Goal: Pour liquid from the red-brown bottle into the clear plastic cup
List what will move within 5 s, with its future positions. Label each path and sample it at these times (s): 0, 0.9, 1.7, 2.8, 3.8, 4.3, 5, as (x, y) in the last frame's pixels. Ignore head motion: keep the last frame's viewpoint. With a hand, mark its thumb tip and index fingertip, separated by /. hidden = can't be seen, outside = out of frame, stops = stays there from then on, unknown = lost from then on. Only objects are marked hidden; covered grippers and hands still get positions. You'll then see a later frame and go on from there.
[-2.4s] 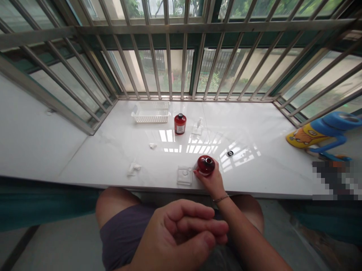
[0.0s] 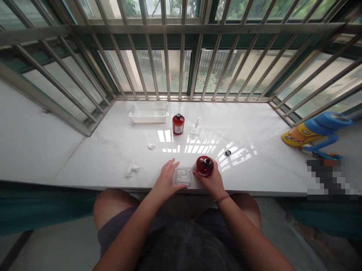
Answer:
red-brown bottle: (204, 166) (208, 159) (206, 160) (210, 159) stops
clear square plastic cup: (183, 176) (183, 165) (185, 166) (185, 169) stops
left hand: (185, 187)/(180, 164) (189, 173)/(182, 154) (191, 176)/(185, 156) (193, 179)/(186, 159) stops
right hand: (194, 172)/(206, 159) (207, 164)/(210, 149) (207, 162)/(206, 150) (210, 160)/(205, 149) stops

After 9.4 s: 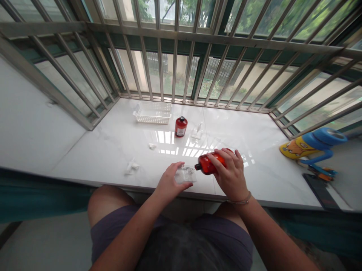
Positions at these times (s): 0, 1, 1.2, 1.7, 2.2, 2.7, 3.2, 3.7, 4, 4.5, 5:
red-brown bottle: (212, 163) (207, 169) (210, 169) (214, 176) (212, 177) (217, 178) (220, 177) (219, 181) stops
clear square plastic cup: (186, 175) (185, 176) (183, 175) (180, 175) (180, 175) (180, 176) (182, 179) (184, 183) stops
left hand: (191, 185)/(185, 165) (191, 185)/(185, 165) (190, 185)/(182, 165) (186, 184)/(178, 165) (185, 184)/(176, 164) (185, 187)/(176, 165) (189, 192)/(180, 168) (191, 196)/(183, 170) stops
right hand: (214, 165)/(207, 155) (208, 171)/(208, 158) (203, 175)/(215, 160) (219, 178)/(213, 166) (212, 188)/(214, 167) (226, 184)/(221, 170) (237, 173)/(226, 169) (236, 172)/(227, 170) (234, 173)/(226, 170) stops

